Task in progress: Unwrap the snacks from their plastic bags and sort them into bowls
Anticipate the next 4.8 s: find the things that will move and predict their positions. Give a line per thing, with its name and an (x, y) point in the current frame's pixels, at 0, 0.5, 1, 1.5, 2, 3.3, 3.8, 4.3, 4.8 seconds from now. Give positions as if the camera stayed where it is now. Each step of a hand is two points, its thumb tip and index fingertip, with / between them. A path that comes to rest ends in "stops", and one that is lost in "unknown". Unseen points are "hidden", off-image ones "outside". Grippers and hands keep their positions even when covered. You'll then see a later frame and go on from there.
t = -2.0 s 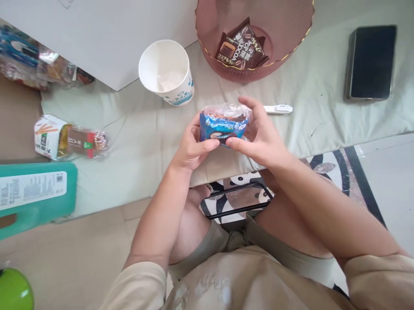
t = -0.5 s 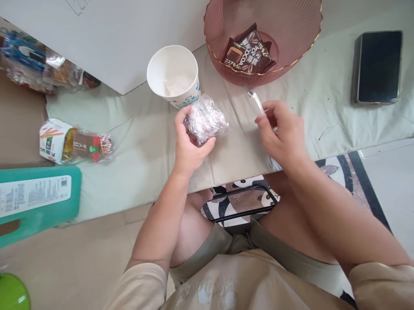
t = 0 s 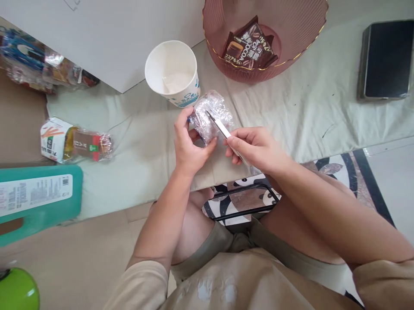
white utility knife: (228, 136) (227, 148) (260, 116) (269, 111) stops
blue and orange snack packets: (208, 121) (177, 117) (217, 139) (211, 138) (215, 138) (222, 145) (219, 146) (214, 144) (213, 142)
clear plastic wrap: (211, 117) (178, 115) (218, 137) (212, 135) (193, 126) (202, 151) (209, 150) (195, 145) (192, 141)
left hand: (224, 139)/(192, 107) (203, 129)/(167, 98) (228, 159)/(208, 119) (196, 131)/(193, 135) (183, 130)/(174, 133) (147, 129)/(152, 142) (177, 149)/(174, 143) (131, 118)/(130, 118) (204, 160)/(204, 133)
right hand: (217, 143)/(227, 152) (222, 154)/(228, 161) (255, 118)/(252, 115) (249, 124)/(239, 117) (236, 139)/(220, 139) (246, 178)/(232, 178) (253, 139)/(245, 123) (231, 159)/(217, 134) (223, 156)/(208, 135)

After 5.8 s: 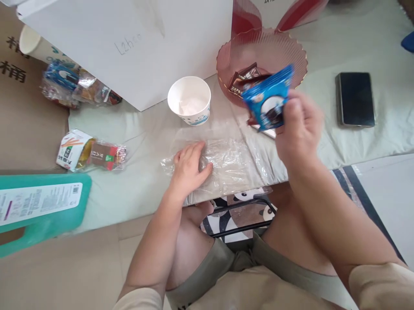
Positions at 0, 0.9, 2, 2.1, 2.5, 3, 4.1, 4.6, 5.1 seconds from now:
clear plastic wrap: (220, 164) (216, 164) (223, 169) (224, 169) (239, 176) (226, 161) (214, 153) (213, 152) (212, 146)
left hand: (208, 163)/(204, 145) (205, 167)/(208, 156) (192, 163)/(190, 147) (190, 164)/(186, 151) (215, 211)/(216, 195) (184, 158)/(185, 164) (171, 155)/(174, 158) (166, 150)/(171, 152) (165, 146)/(163, 144)

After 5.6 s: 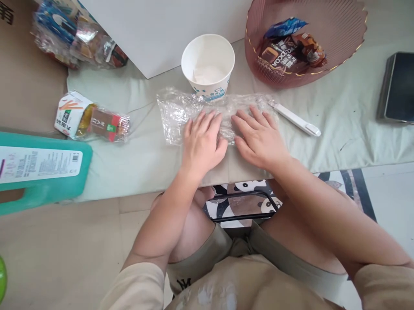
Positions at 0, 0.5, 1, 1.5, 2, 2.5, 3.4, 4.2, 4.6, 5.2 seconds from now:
clear plastic wrap: (217, 119) (223, 121) (241, 144) (269, 191) (247, 166) (241, 163) (237, 152) (244, 147) (237, 137) (243, 132)
left hand: (219, 138)/(224, 117) (204, 141)/(204, 112) (213, 138)/(226, 128) (238, 149)/(242, 136) (229, 131)/(231, 131) (227, 131)/(228, 129) (213, 122)/(215, 119) (221, 138)/(220, 122) (223, 137)/(215, 114) (228, 149)/(236, 136)
right hand: (235, 138)/(227, 119) (250, 143)/(246, 137) unknown

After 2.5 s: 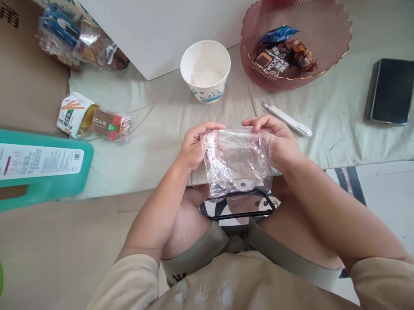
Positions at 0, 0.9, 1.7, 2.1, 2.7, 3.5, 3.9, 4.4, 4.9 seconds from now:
clear plastic wrap: (237, 161) (233, 151) (240, 146) (233, 137) (239, 133) (235, 135) (235, 142) (237, 163) (234, 137)
left hand: (223, 130)/(225, 129) (211, 122)/(213, 119) (218, 138)/(218, 123) (220, 137)/(213, 115) (225, 148)/(233, 136) (222, 133)/(224, 129) (214, 128)/(214, 142) (224, 152)/(224, 132) (234, 141)/(232, 136)
right hand: (248, 134)/(254, 132) (249, 131)/(252, 126) (256, 121)/(259, 131) (250, 133)/(264, 103) (252, 128)/(259, 116) (245, 134)/(247, 130) (253, 131)/(254, 139) (248, 145)/(245, 137) (232, 141)/(232, 138)

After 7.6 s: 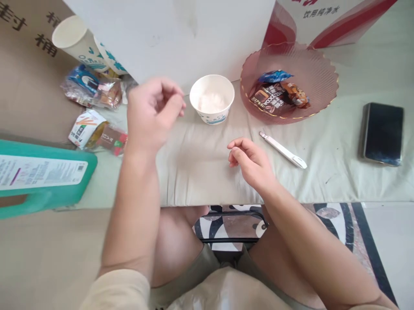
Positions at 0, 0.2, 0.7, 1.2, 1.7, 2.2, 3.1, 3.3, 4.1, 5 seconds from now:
white utility knife: (283, 150) (283, 150) (283, 150) (283, 150) (281, 147) (242, 150) (258, 151) (273, 150) (239, 161) (269, 153)
plastic-wrapped pink and brown snack: (113, 139) (113, 139) (155, 148) (215, 161) (225, 143) (221, 145) (225, 164) (233, 147) (225, 146) (220, 149)
left hand: (182, 96)/(184, 96) (154, 139)/(154, 136) unknown
right hand: (231, 149)/(229, 150) (202, 159)/(202, 160) (189, 163)/(192, 164) (220, 164)/(224, 150) (275, 151)/(277, 144) (242, 154)/(236, 156) (230, 158)/(251, 160) (245, 144)/(263, 153) (230, 155)/(235, 163) (262, 151)/(266, 154)

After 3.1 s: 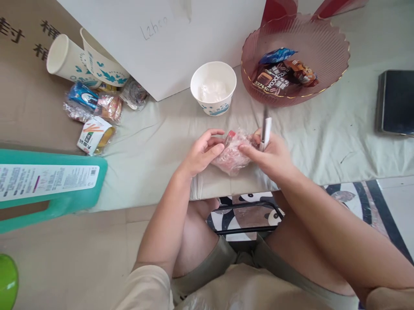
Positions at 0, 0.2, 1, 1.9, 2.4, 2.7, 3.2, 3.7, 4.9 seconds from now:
white utility knife: (265, 134) (282, 131) (247, 147) (277, 137) (283, 133) (288, 137) stops
plastic-wrapped pink and brown snack: (232, 152) (239, 134) (230, 134) (226, 138) (232, 146) (232, 148) (230, 152) (232, 145) (230, 147)
left hand: (227, 145)/(225, 136) (231, 150)/(224, 133) (229, 140)/(226, 130) (219, 138)/(213, 137) (228, 153)/(225, 132) (223, 142)/(221, 142) (199, 134)/(185, 129) (200, 144)/(195, 134) (213, 146)/(205, 135)
right hand: (236, 145)/(259, 146) (251, 129)/(270, 137) (237, 142)/(242, 151) (268, 137)/(273, 139) (272, 135)/(270, 129) (247, 150)/(240, 143) (256, 149)/(247, 154) (276, 141)/(267, 136) (249, 156)/(241, 157)

